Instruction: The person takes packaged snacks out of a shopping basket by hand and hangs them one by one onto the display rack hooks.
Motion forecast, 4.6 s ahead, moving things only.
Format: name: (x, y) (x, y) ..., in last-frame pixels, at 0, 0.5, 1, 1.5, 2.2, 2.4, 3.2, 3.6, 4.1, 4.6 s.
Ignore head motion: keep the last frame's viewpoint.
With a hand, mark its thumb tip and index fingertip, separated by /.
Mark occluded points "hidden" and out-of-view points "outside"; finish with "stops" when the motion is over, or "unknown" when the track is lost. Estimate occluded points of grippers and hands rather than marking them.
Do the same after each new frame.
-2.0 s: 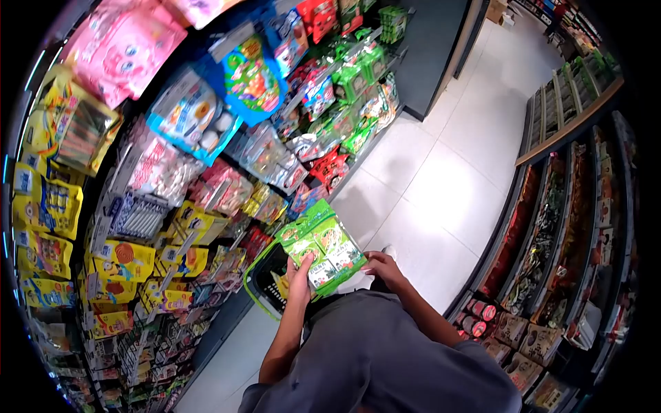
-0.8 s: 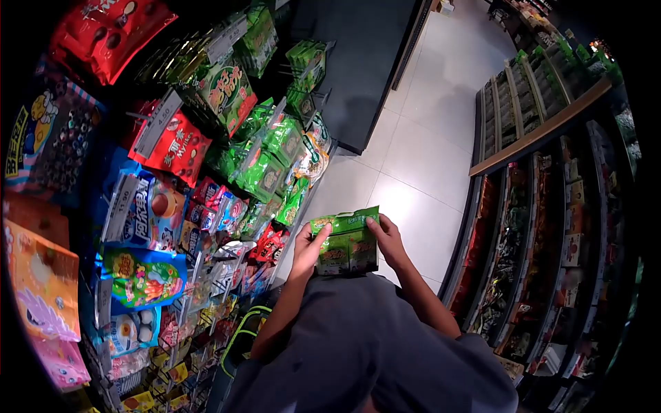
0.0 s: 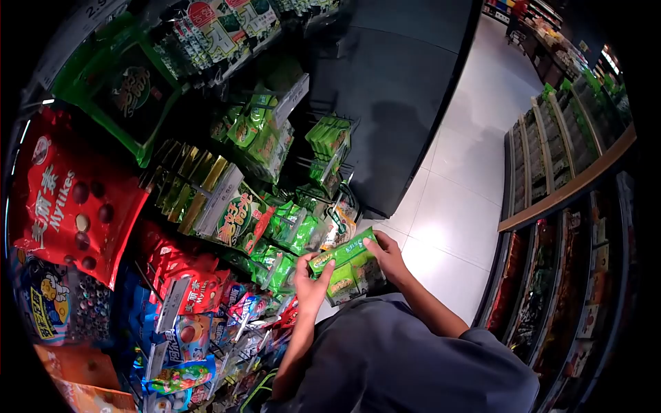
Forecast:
green seaweed snack pack: (349, 267) (350, 144) (335, 100) (327, 92) (313, 84) stops
left hand: (330, 263)/(320, 257) (339, 106)/(334, 113) (330, 60)/(320, 69) (319, 48)/(312, 58) (295, 60)/(285, 66) (291, 66)/(279, 72) (356, 251)/(350, 253) (348, 370)/(352, 370) (377, 388)/(380, 387) (378, 401)/(380, 401)
right hand: (367, 241)/(363, 236) (369, 105)/(368, 105) (355, 63)/(355, 64) (347, 54)/(349, 55) (326, 75)/(336, 60) (321, 78)/(330, 63) (391, 221)/(388, 221) (401, 255)/(402, 257) (370, 333)/(369, 329) (367, 344)/(367, 340)

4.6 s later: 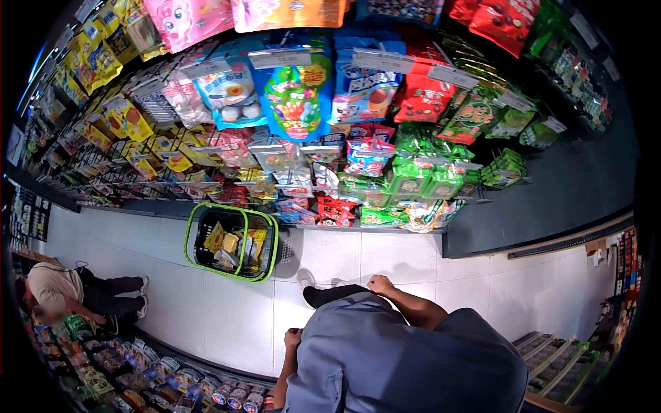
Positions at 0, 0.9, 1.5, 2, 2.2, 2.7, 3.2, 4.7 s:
yellow Minion hawthorn lollipop pouch: (214, 237) (214, 237) (214, 237) (214, 237) (210, 235) (198, 234) (170, 238) (140, 214)
left hand: (301, 329)/(299, 331) (240, 295)/(239, 295) (180, 274)/(181, 275) (198, 247)/(199, 241) (205, 248)/(206, 239) (187, 241)/(190, 237) (158, 243)/(161, 239) (114, 210)/(117, 206)
right hand: (368, 284)/(369, 283) (302, 268)/(303, 269) (254, 286)/(257, 285) (231, 295)/(236, 294) (229, 297)/(233, 296) (221, 291)/(225, 290) (210, 275)/(214, 274) (120, 220)/(127, 217)

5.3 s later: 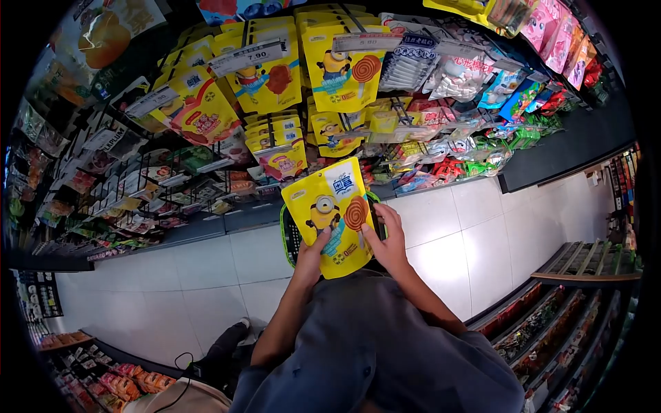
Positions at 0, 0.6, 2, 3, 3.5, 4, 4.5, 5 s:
yellow Minion hawthorn lollipop pouch: (330, 218) (347, 209) (353, 104) (354, 95) (349, 84) (353, 80) stops
white pouch of red dates: (384, 240) (384, 240) (384, 240) (384, 240) (384, 240) (384, 240) (340, 247) (335, 252)
left hand: (328, 229)/(328, 219) (350, 219)/(348, 212) (357, 55)/(331, 57) (342, 50)/(329, 48) (336, 54)/(317, 52) (337, 265)/(332, 266) (330, 291)/(326, 291) (313, 302)/(311, 303)
right hand: (366, 227)/(377, 207) (384, 211)/(376, 213) (390, 75)/(381, 80) (390, 66)/(380, 73) (396, 116)/(393, 113) (393, 242)/(393, 242) (350, 246)/(352, 245) (338, 254)/(339, 253)

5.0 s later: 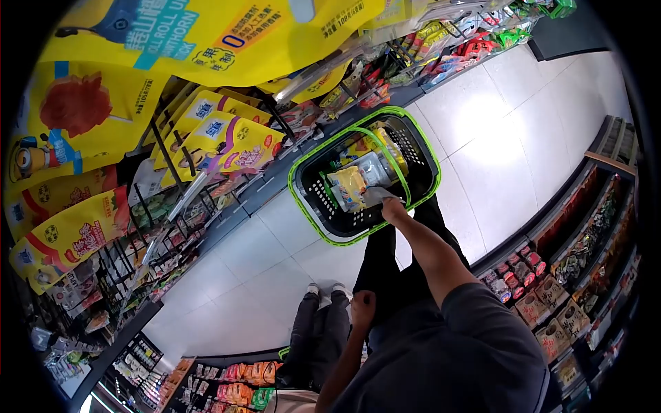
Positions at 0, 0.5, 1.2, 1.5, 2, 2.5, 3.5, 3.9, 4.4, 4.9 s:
white pouch of red dates: (378, 196) (357, 246) (302, 338) (292, 348) (304, 335) (225, 318) (163, 256) (164, 253) (160, 232) (154, 222)
left hand: (373, 294)/(372, 294) (356, 284)/(337, 273) (323, 334)/(317, 312) (299, 339)/(301, 317) (274, 336)/(276, 318) (210, 306)/(211, 291) (148, 239)/(158, 230) (148, 236)/(159, 229) (143, 224)/(152, 215) (144, 213)/(152, 206)
right hand: (383, 207)/(384, 203) (368, 249)/(367, 245) (342, 332)/(340, 319) (349, 340)/(339, 322) (354, 327)/(341, 306) (225, 275)/(231, 266) (181, 217)/(185, 211) (180, 217)/(184, 209) (202, 218)/(204, 201) (340, 241)/(345, 236)

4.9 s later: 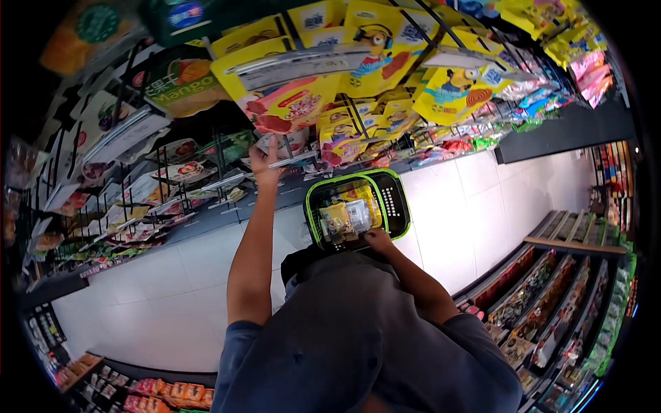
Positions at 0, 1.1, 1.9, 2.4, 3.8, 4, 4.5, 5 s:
blue and cream Alpenliebe candy bag: (337, 220) (337, 220) (337, 220) (337, 220) (337, 220) (334, 222) (341, 224) (370, 229)
left hand: (274, 138)/(269, 140) (320, 242)/(314, 243) (349, 261)/(342, 262) (282, 258)/(277, 257) (263, 258)/(261, 256) (270, 250)/(269, 246) (277, 255)/(275, 251) (354, 256)/(354, 233)
right hand: (366, 235)/(367, 234) (387, 248)/(386, 248) (401, 232)/(399, 234) (369, 243)/(369, 245) (346, 237)/(346, 238) (342, 233)/(348, 235) (341, 230)/(339, 233) (371, 239)/(365, 241)

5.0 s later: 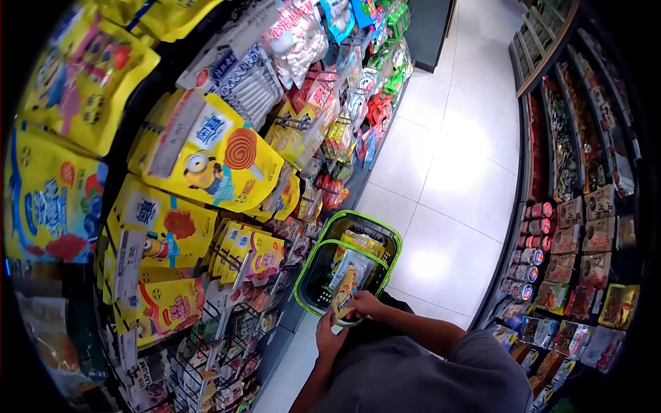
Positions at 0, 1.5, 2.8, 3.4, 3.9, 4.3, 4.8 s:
blue and cream Alpenliebe candy bag: (344, 292) (465, 197) (406, 88) (397, 72) (380, 61) (373, 60) (374, 60)
left hand: (347, 325)/(330, 310) (484, 171)/(480, 167) (412, 64)/(403, 64) (395, 41)/(392, 48) (376, 33)/(377, 47) (372, 39)/(370, 50) (372, 41)/(370, 50)
right hand: (347, 303)/(347, 306) (492, 201)/(481, 189) (426, 71)/(422, 77) (402, 41)/(401, 43) (386, 27)/(387, 31) (384, 23)/(384, 26) (384, 21)/(385, 25)

